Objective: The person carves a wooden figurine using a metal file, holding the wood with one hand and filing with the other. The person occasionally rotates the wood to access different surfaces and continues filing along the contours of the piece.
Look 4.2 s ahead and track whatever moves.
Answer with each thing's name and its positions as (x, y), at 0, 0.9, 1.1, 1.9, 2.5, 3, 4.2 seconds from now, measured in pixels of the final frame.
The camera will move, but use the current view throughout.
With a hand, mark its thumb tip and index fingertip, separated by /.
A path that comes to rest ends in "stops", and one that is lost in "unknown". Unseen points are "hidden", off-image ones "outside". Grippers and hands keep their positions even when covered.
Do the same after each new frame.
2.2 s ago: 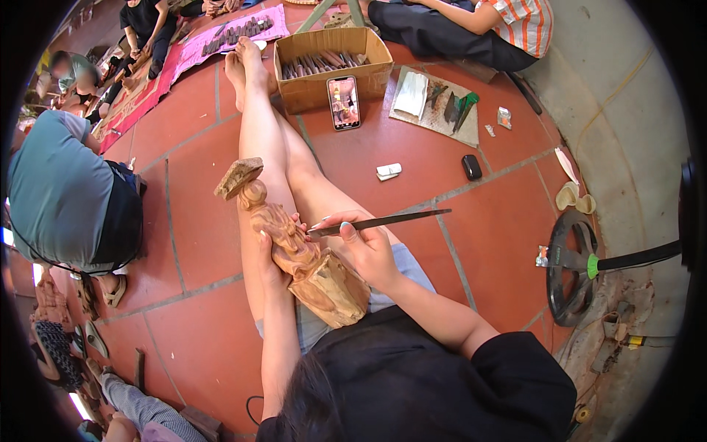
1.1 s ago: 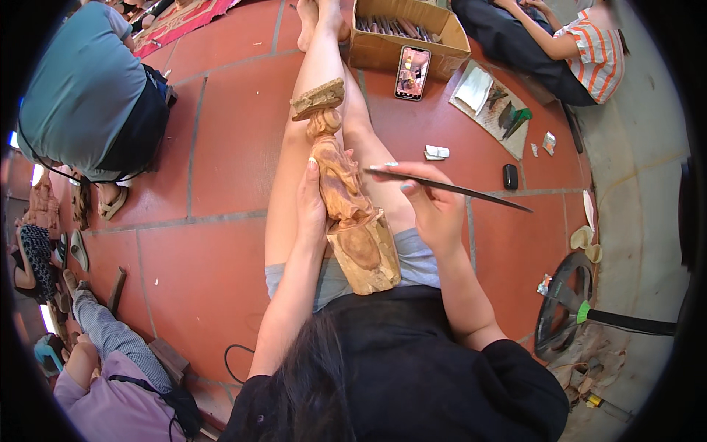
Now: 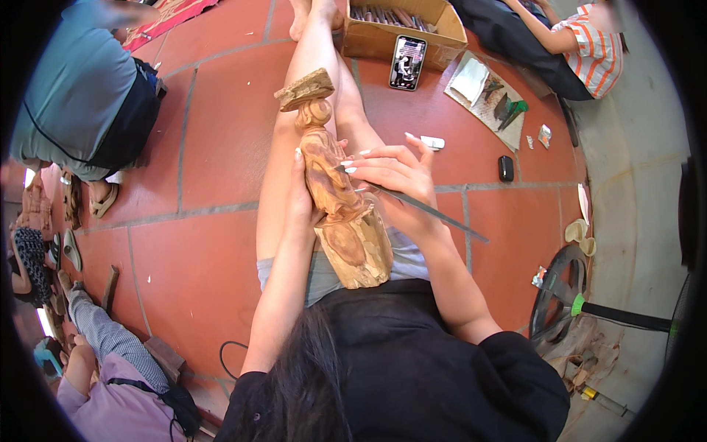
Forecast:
carved wooden figurine: (334, 188) (341, 186) (346, 188) (329, 179) (338, 172) (313, 178) (320, 176)
long flat metal file: (418, 206) (432, 160) (441, 160) (469, 180) (468, 191) (419, 198) (406, 88)
left hand: (295, 152)/(329, 138) (295, 163)/(323, 142) (306, 162)/(335, 141) (283, 150)/(297, 133) (314, 173)/(315, 122) (289, 191)/(303, 135) (282, 177)/(297, 136)
right hand: (363, 184)/(355, 170) (408, 153)/(386, 151) (418, 152)/(397, 149) (445, 160)/(428, 157) (440, 175)/(426, 159) (358, 195)/(356, 182) (399, 77)/(392, 79)

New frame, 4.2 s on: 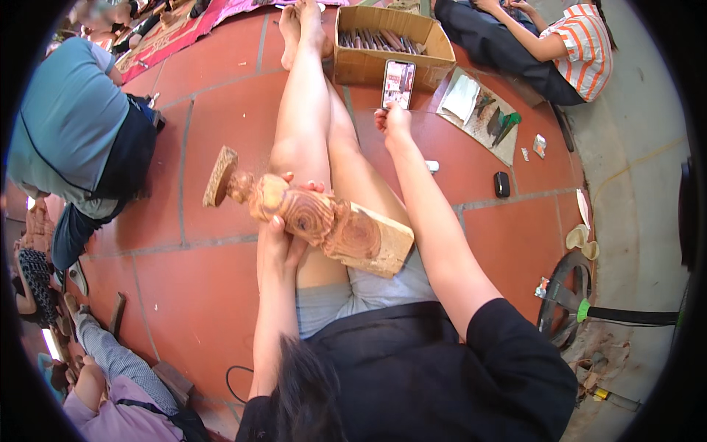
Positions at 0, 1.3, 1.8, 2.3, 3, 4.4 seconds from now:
long flat metal file: (394, 114) (383, 86) (398, 143) (389, 186) (399, 96) (391, 87)
left hand: (275, 222)/(288, 176) (273, 217)/(286, 179) (273, 208)/(289, 178) stops
right hand: (387, 104)/(380, 106) (356, 83)/(377, 73) (344, 146)/(340, 137) (351, 170)/(329, 177) (384, 92)/(383, 95) (374, 81)/(370, 90)

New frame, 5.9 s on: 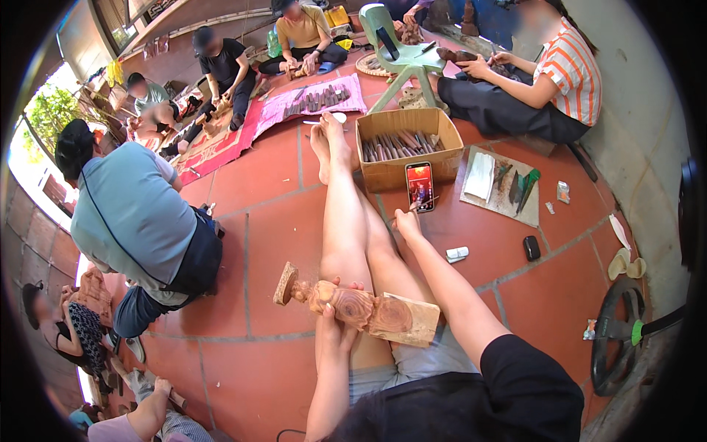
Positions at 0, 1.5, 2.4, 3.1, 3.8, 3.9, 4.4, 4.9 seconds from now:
long flat metal file: (411, 210) (412, 325) (425, 318) (429, 318) (418, 328) (404, 327) (411, 338) (417, 340)
left hand: (327, 308)/(338, 281) (308, 308)/(341, 280) stops
right hand: (398, 211)/(401, 208) (374, 316)/(375, 315) (384, 313)/(388, 314) (383, 313)/(387, 314) (374, 319)/(380, 323) (367, 315)/(371, 318) (370, 323)/(376, 327) (374, 327)/(378, 328)

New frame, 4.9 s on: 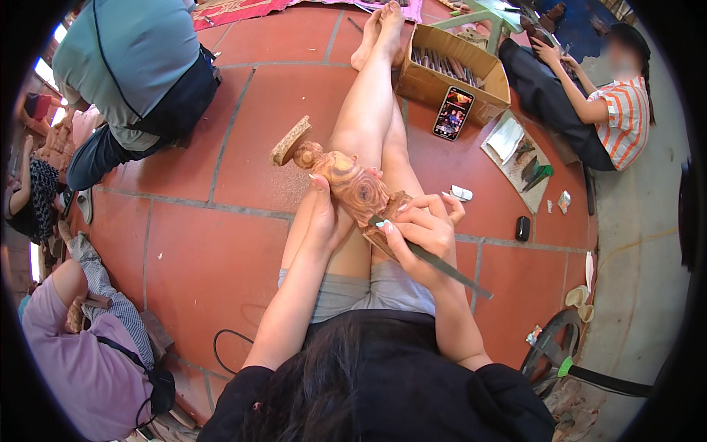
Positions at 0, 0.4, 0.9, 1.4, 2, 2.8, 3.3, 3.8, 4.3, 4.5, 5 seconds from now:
long flat metal file: (432, 259) (435, 257) (438, 224) (419, 229) (431, 230) (435, 210) (465, 209) (458, 187) (455, 185) (454, 194) (461, 193)
left hand: (311, 175)/(357, 159) (325, 175)/(358, 163) (331, 181)/(356, 163) (359, 207)/(351, 160) (357, 213)/(349, 159) (337, 189)/(348, 160) (326, 182)/(350, 158) (333, 180)/(350, 155) stops
right hand: (388, 225)/(392, 228) (388, 224)/(394, 230) (400, 202)/(403, 198) (387, 212)/(382, 208) (393, 216)/(387, 212) (401, 198)/(403, 182) (442, 199)/(431, 194) (436, 199)/(453, 159) (430, 211)/(468, 150) (443, 230)/(453, 156) (470, 190)/(446, 172)

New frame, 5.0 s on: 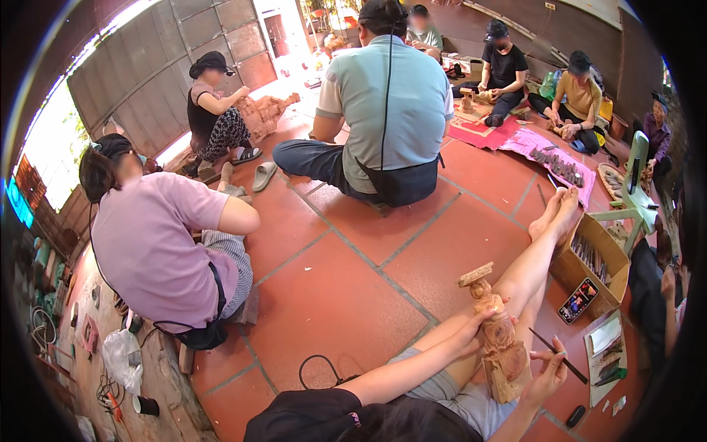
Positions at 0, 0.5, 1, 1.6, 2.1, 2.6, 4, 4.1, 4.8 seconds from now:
long flat metal file: (558, 355) (553, 361) (540, 354) (541, 355) (560, 363) (542, 379) stops
left hand: (494, 309)/(508, 299) (494, 311)/(508, 300) (502, 327)/(508, 300) (501, 349)/(510, 298) (486, 352)/(512, 298) (486, 351)/(511, 299) (503, 346)/(512, 305) stops
right hand: (565, 354)/(556, 338) (554, 354)/(548, 347) (537, 352)/(538, 341) (533, 340)/(535, 339) (568, 355)/(550, 351) (527, 352)/(526, 356) (533, 345)/(530, 355) stops

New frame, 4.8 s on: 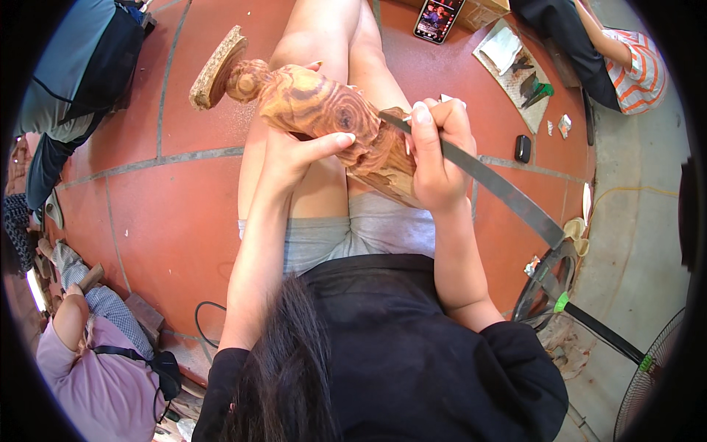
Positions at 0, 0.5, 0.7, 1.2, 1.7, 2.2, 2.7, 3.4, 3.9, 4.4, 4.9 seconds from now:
long flat metal file: (478, 170) (470, 163) (481, 166) (473, 163) (473, 145) (466, 141) (471, 147) (479, 147) (485, 149) (482, 130) (488, 134)
right hand: (411, 111)/(417, 125) (411, 107)/(416, 126) (412, 108)/(417, 126) (417, 105)/(419, 128) (402, 93)/(412, 118) (395, 93)/(402, 108) (409, 93)/(417, 121) (418, 96)/(424, 125) (419, 96)/(425, 124) (425, 89)/(430, 119) (433, 97)/(434, 125)

